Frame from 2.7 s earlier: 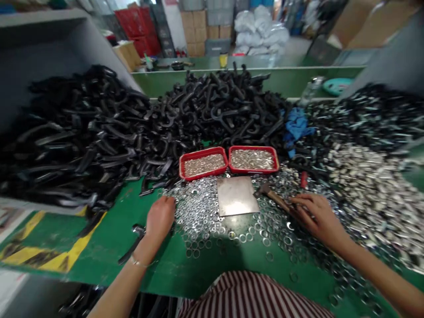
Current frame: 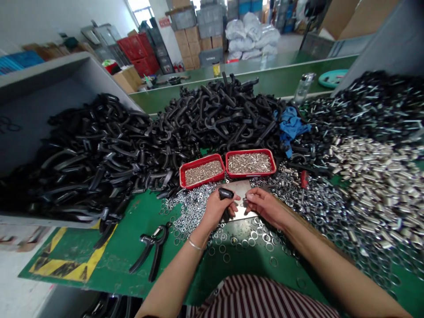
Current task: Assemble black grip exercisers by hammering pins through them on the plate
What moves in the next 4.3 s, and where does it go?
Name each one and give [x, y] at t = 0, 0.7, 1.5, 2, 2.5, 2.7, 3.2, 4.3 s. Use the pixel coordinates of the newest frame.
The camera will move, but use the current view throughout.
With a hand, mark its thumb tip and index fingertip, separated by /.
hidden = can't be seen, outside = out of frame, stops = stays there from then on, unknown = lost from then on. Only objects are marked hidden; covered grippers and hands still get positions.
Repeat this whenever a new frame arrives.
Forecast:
black gripper handle with barrel: [227, 198] [227, 204] [229, 211] [230, 217] [223, 193] [225, 192] [233, 195] [235, 199]
small silver spring cylinder: hidden [240, 198] [241, 191] [240, 197] [218, 186] [222, 185] [227, 188] [222, 182]
left hand: [238, 196]/[234, 194] [236, 205]/[237, 200] unknown
right hand: [249, 196]/[250, 196] [242, 195]/[241, 197] [243, 190]/[246, 188] [245, 193]/[246, 193] [259, 227]/[261, 230] [252, 199]/[251, 196] [238, 196]/[237, 194] [319, 159]/[321, 157]

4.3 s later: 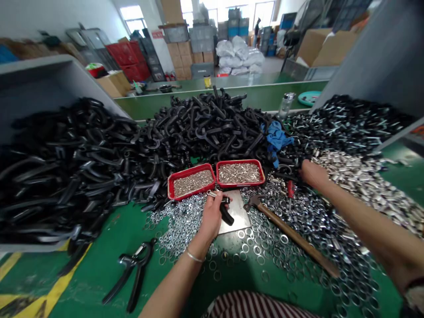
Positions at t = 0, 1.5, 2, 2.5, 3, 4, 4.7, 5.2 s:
wooden-handled hammer: [289, 232] [289, 232] [289, 232] [289, 232] [289, 232] [271, 214] [278, 221] [284, 227]
small silver spring cylinder: [213, 193] [218, 203] [214, 206] [214, 198] [215, 199] hidden [231, 206] [230, 206]
left hand: [219, 192]/[221, 196] [227, 204]/[226, 206] [222, 205]/[222, 207] [220, 196]/[222, 197] [219, 199]/[221, 200] [235, 199]/[234, 196] [225, 186]/[228, 184] [223, 205]/[222, 208]
right hand: [301, 170]/[303, 168] [234, 205]/[235, 230] [228, 210]/[227, 225] [227, 203]/[228, 218] [226, 210]/[231, 217] [252, 224]/[256, 231] [270, 219]/[270, 214] [261, 213]/[266, 219]

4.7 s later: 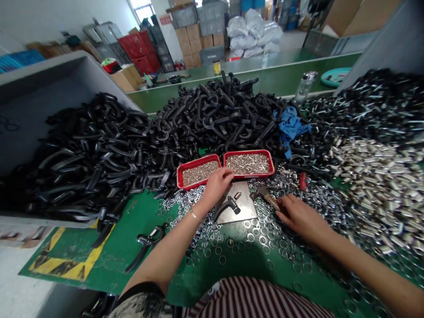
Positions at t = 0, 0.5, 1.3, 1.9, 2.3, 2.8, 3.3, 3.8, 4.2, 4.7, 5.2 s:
wooden-handled hammer: [286, 213] [292, 219] [276, 209] [288, 224] stops
black gripper handle with barrel: [227, 206] [230, 205] [230, 205] [233, 213] [238, 208] [242, 211] [246, 206] [250, 203] [248, 203] [252, 203] [249, 206]
black hooked gripper handle: hidden hidden hidden hidden hidden hidden [222, 181] [226, 191] [233, 197] stops
small silver spring cylinder: [237, 196] [236, 196] [235, 196] [240, 207] [246, 202] [254, 196] [247, 193] [250, 181] hidden hidden hidden
left hand: [231, 176]/[234, 174] [229, 195]/[228, 198] [238, 213]/[225, 187] [245, 232]/[232, 201] [214, 155]/[218, 153] [219, 141]/[224, 135] [221, 180]/[225, 176] [228, 175]/[229, 178] [233, 179]/[236, 186] [230, 178]/[233, 182] [235, 181]/[236, 186]
right hand: [278, 210]/[278, 206] [267, 204]/[273, 210] [254, 205]/[259, 208] [243, 209]/[241, 208] [247, 210]/[239, 203] [251, 200]/[246, 199] [247, 201]/[244, 203] [248, 183]/[246, 191] [242, 181]/[248, 188] [245, 181]/[248, 184] [240, 182]/[247, 188]

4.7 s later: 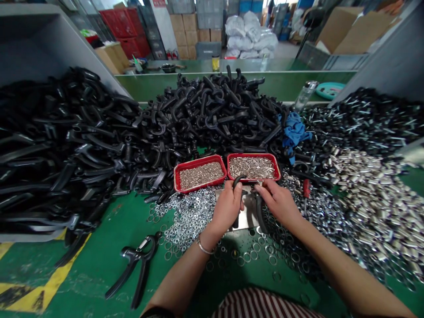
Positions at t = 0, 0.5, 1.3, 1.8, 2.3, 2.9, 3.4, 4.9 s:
wooden-handled hammer: [303, 237] [303, 237] [303, 237] [303, 237] [303, 237] [303, 237] [303, 237] [288, 212]
black gripper handle with barrel: [259, 210] [257, 214] [254, 240] [234, 218] [234, 218] [234, 218] [234, 218] [239, 215]
black hooked gripper handle: [237, 201] [239, 203] [240, 220] [231, 201] [223, 208] [223, 208] [227, 200] [232, 199]
left hand: [241, 184]/[241, 187] [247, 187]/[245, 192] [255, 232]/[242, 210] [239, 206]/[230, 200] [236, 166]/[238, 168] [224, 182]/[226, 181] [228, 202]/[228, 204] [240, 219]/[232, 196]
right hand: [256, 187]/[259, 191] [252, 189]/[258, 195] [250, 212]/[246, 218] [253, 172]/[252, 174] [244, 166]/[243, 167] [247, 190]/[245, 193] [241, 191]/[241, 194] [266, 208]/[256, 197]

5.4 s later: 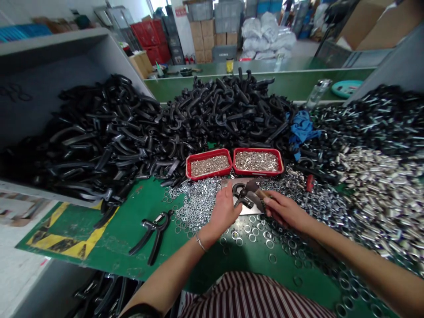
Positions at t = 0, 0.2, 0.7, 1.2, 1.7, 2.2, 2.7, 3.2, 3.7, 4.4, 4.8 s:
wooden-handled hammer: [285, 215] [303, 228] [294, 234] stops
black hooked gripper handle: [236, 190] [243, 199] [250, 199] [250, 202] stops
red-handled screwdriver: [309, 184] [309, 184] [307, 178] [259, 171] [253, 177] [257, 171] [256, 173] [256, 172] [246, 176] [250, 176] [261, 176]
left hand: [240, 202]/[233, 181] [235, 191]/[228, 180] [242, 203]/[236, 189] [240, 200]/[237, 188] [240, 201]/[237, 188] stops
right hand: [265, 198]/[260, 198] [284, 192]/[284, 198] [305, 181]/[315, 176] [251, 175]/[252, 177] [245, 180]/[246, 181] [251, 169]/[250, 172] [247, 176]/[248, 179] [248, 175]/[248, 178] [238, 181]/[240, 181] [242, 182]/[243, 183] [251, 178]/[248, 179]

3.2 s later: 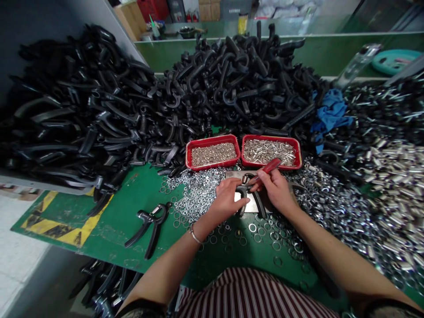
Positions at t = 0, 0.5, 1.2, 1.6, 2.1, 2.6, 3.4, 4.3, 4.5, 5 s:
red-handled screwdriver: [270, 167] [257, 170] [262, 170] [276, 172] [293, 167] [316, 186] stops
left hand: [248, 200]/[244, 184] [249, 199]/[244, 183] [249, 200]/[244, 184] [250, 201]/[245, 185] [207, 156]/[206, 156] [205, 151]/[208, 153] [240, 188]/[238, 189] stops
right hand: [260, 171]/[260, 174] [248, 177]/[249, 177] [252, 179]/[253, 179] [266, 177]/[261, 177] [279, 169]/[279, 167] [221, 154]/[220, 155] [259, 172]/[260, 171] [250, 188]/[250, 190] stops

